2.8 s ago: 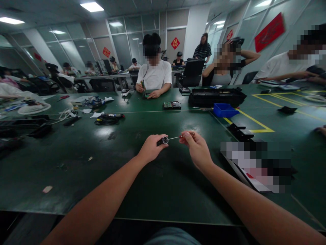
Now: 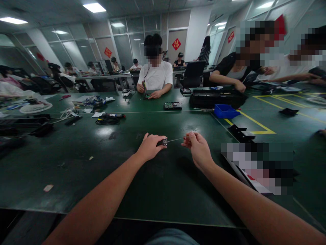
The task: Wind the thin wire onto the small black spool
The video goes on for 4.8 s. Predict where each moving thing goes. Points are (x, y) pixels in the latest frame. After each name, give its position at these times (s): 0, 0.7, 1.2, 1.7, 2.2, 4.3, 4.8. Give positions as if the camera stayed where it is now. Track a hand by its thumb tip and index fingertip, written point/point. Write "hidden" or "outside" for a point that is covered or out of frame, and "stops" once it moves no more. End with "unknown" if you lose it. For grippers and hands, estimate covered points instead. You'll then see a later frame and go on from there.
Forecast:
small black cylindrical spool: (162, 142) (161, 142) (159, 138) (166, 144) (128, 132) hidden hidden
left hand: (166, 146)/(167, 139) (165, 145)/(165, 140) (166, 140)/(164, 140) (170, 149)/(168, 147) (133, 126)/(133, 127) unknown

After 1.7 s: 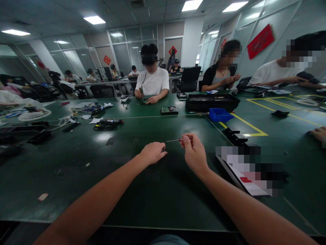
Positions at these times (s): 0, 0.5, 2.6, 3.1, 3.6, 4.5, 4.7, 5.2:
small black cylindrical spool: (162, 148) (125, 138) hidden hidden hidden hidden hidden hidden
thin red-handled screwdriver: (179, 140) (179, 141) (175, 144) (175, 145) (175, 146) (175, 144) (174, 144) (173, 150)
small black cylindrical spool: hidden hidden hidden hidden (30, 160) (152, 144) (161, 150) (156, 146)
left hand: (167, 153)/(164, 151) (130, 132)/(130, 133) unknown
right hand: (185, 136)/(181, 138) (184, 137)/(180, 138) (179, 139)/(177, 142) (179, 139)/(176, 143) (178, 139)/(176, 143) (179, 138)/(177, 143) (175, 141)/(174, 142) (175, 143)/(173, 146)

